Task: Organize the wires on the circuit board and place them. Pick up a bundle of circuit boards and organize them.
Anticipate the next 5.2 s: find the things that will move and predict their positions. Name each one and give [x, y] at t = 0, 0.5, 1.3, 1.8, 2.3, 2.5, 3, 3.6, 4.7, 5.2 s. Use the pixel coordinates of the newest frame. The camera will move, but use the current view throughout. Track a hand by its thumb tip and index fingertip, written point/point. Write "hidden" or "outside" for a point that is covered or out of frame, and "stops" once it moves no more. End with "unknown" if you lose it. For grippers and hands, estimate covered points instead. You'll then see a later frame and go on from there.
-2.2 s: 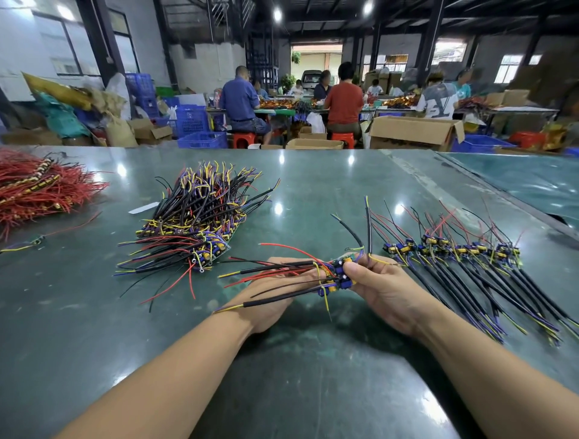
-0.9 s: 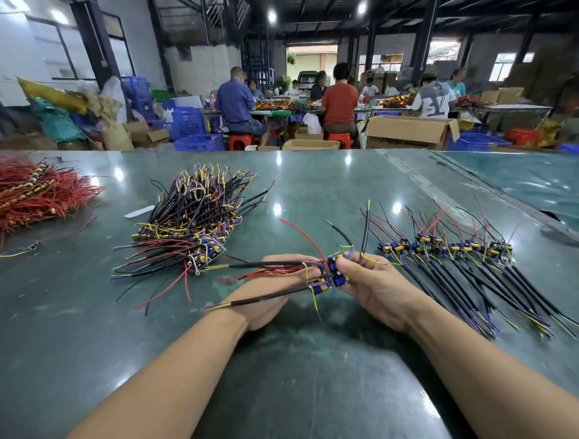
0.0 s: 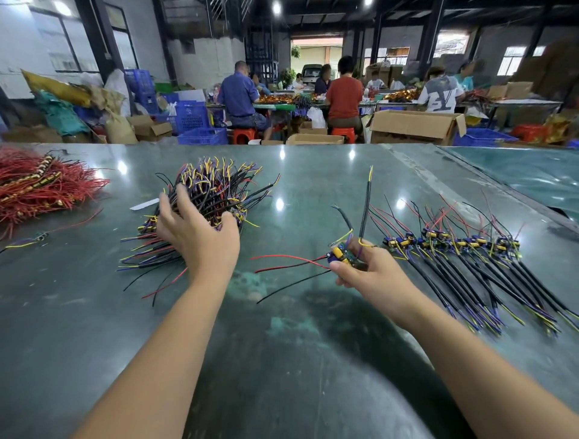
small circuit board with wires: [341, 251] [337, 276] [334, 260] [340, 265] [353, 243] [344, 238] [321, 247] [304, 249] [314, 247] [314, 247]
small circuit board with wires: [336, 259] [328, 280] [323, 258] [308, 256] [274, 263] hidden hidden hidden hidden hidden
left hand: [222, 215]/[184, 191] [319, 277]/[330, 273] [326, 267]/[331, 257] [313, 260]/[313, 252] [276, 240]/[284, 227] [340, 274]/[340, 241] [307, 239]/[319, 234] [287, 225]/[299, 228] [304, 230]/[314, 235] [296, 223]/[316, 235]
right hand: [330, 263]/[330, 261] [323, 290]/[318, 281] [329, 272]/[325, 270] [340, 268]/[329, 264] [356, 241]/[348, 236] [347, 240]/[343, 233] [333, 247]/[324, 241] [308, 252]/[307, 248] [322, 252]/[320, 242] [324, 251]/[320, 242]

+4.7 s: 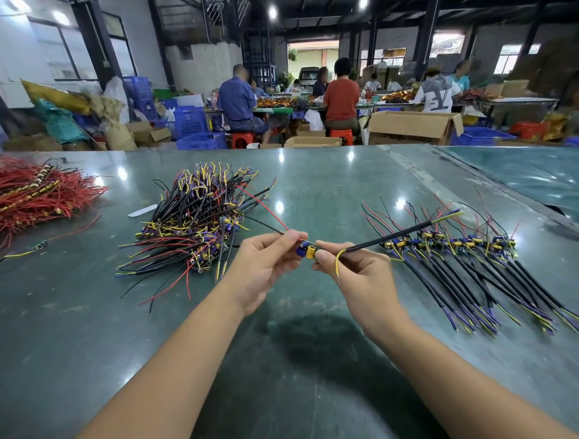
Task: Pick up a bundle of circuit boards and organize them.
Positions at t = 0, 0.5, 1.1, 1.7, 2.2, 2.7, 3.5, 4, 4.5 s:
small circuit board with wires: [308, 251] [308, 250] [293, 241] [313, 249] [291, 247] [295, 253] [287, 253] [298, 249] [277, 242]
left hand: [297, 233]/[308, 238] [290, 227]/[310, 238] [292, 230]/[295, 233] [309, 240]/[314, 239] [306, 240]/[302, 242] [307, 244]/[304, 244] [297, 248]/[292, 247] [311, 246]/[311, 243] [287, 236]/[286, 235]
right hand: [316, 255]/[314, 246] [318, 254]/[314, 245] [329, 252]/[326, 230] [342, 237]/[349, 241] [322, 250]/[330, 253] [331, 249]/[336, 239] [378, 226]/[361, 230] [408, 215]/[390, 224] [325, 248]/[333, 251]

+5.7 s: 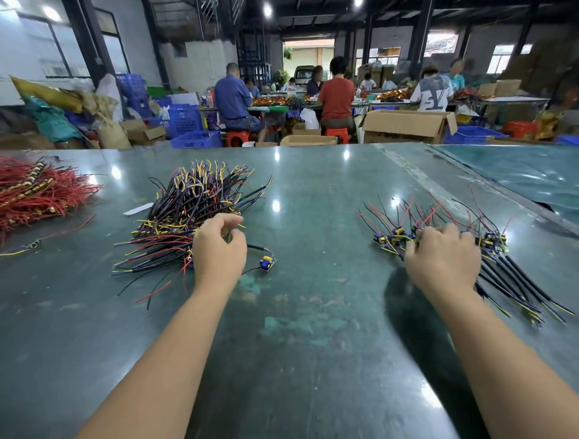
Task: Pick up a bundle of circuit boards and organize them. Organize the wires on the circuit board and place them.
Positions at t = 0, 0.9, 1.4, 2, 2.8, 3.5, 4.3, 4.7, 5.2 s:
small circuit board with wires: [267, 262] [313, 250] [317, 241] [303, 256] [303, 251] [302, 278] [304, 257] [301, 247] [301, 250]
left hand: [234, 231]/[244, 221] [305, 256]/[309, 241] [285, 226]/[290, 209] [299, 243]/[310, 253] [297, 224]/[295, 261] [233, 205]/[246, 247] [302, 248]/[308, 248] [294, 236]/[296, 232] [316, 257]/[309, 244]
right hand: [415, 241]/[428, 241] [333, 244]/[323, 252] [326, 240]/[333, 249] [304, 259]/[316, 251] [307, 259]/[304, 253] [311, 285]/[302, 278] [328, 261]/[325, 256] [325, 250]/[327, 245] [322, 251]/[329, 244]

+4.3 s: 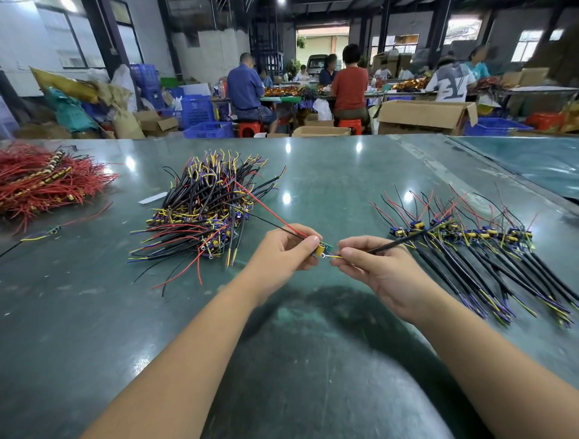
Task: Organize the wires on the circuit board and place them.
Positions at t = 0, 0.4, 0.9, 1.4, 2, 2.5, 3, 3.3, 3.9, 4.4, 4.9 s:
small circuit board with wires: [318, 249] [316, 239] [316, 242] [318, 235] [306, 237] [295, 222] [358, 203] [464, 225] hidden hidden hidden
small circuit board with wires: hidden hidden hidden hidden hidden hidden hidden hidden [250, 213] [339, 260] [354, 234]
small circuit board with wires: hidden hidden hidden hidden hidden hidden hidden hidden [244, 210] [337, 248] [360, 222]
left hand: [316, 240]/[322, 240] [309, 228]/[310, 223] [331, 249]/[324, 236] [328, 239]/[324, 229] [318, 245]/[314, 231] [306, 229]/[300, 216] [326, 244]/[322, 219] [276, 227]/[284, 219] [218, 226]/[229, 214] [278, 216]/[285, 211] [264, 200]/[264, 190]
right hand: [343, 254]/[340, 248] [340, 243]/[343, 237] [338, 243]/[344, 237] [344, 236]/[352, 228] [425, 222]/[401, 220] [437, 201]/[419, 206] [386, 224]/[369, 198] [477, 240]/[472, 224] [386, 239]/[377, 224] [348, 246]/[338, 240] [364, 235]/[364, 221]

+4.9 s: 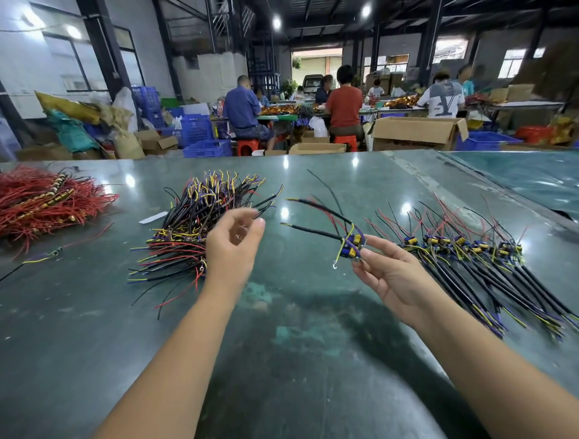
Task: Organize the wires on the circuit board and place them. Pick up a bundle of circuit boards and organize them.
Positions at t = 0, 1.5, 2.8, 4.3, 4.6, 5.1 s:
small circuit board with wires: [349, 252] [341, 261] [326, 289] [322, 287] [307, 268] [294, 253]
small circuit board with wires: [355, 240] [263, 258] [263, 258] [263, 258] hidden hidden
left hand: [262, 220]/[261, 211] [258, 242]/[245, 235] [321, 271]/[323, 273] [328, 265]/[332, 280] [308, 251]/[312, 263] [290, 235]/[301, 242]
right hand: [359, 252]/[358, 239] [344, 259]/[335, 258] [320, 285]/[322, 285] [318, 284]/[315, 281] [326, 268]/[321, 279] [323, 284]/[318, 285]

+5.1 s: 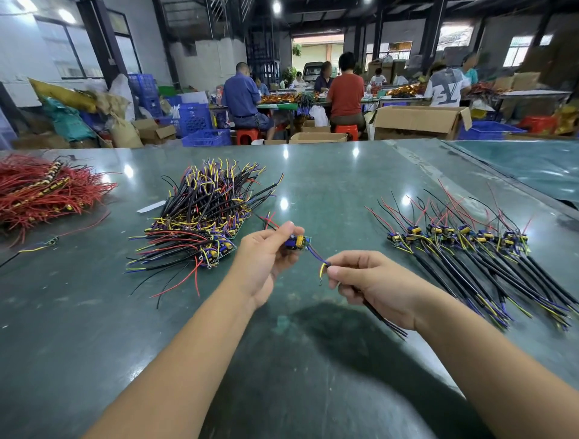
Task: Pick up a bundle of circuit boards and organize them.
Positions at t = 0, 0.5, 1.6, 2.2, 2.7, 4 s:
small circuit board with wires: [296, 243] [304, 243] [282, 247] [274, 242] [335, 210] hidden
left hand: [292, 224]/[303, 231] [322, 243]/[323, 238] [297, 250]/[294, 240] [285, 243]/[284, 233] [307, 249]/[306, 232] [323, 267]/[338, 253]
right hand: [326, 273]/[320, 275] [330, 259]/[330, 272] [339, 254]/[375, 274] [344, 256]/[371, 269] [374, 221]/[368, 219] [334, 245]/[325, 255]

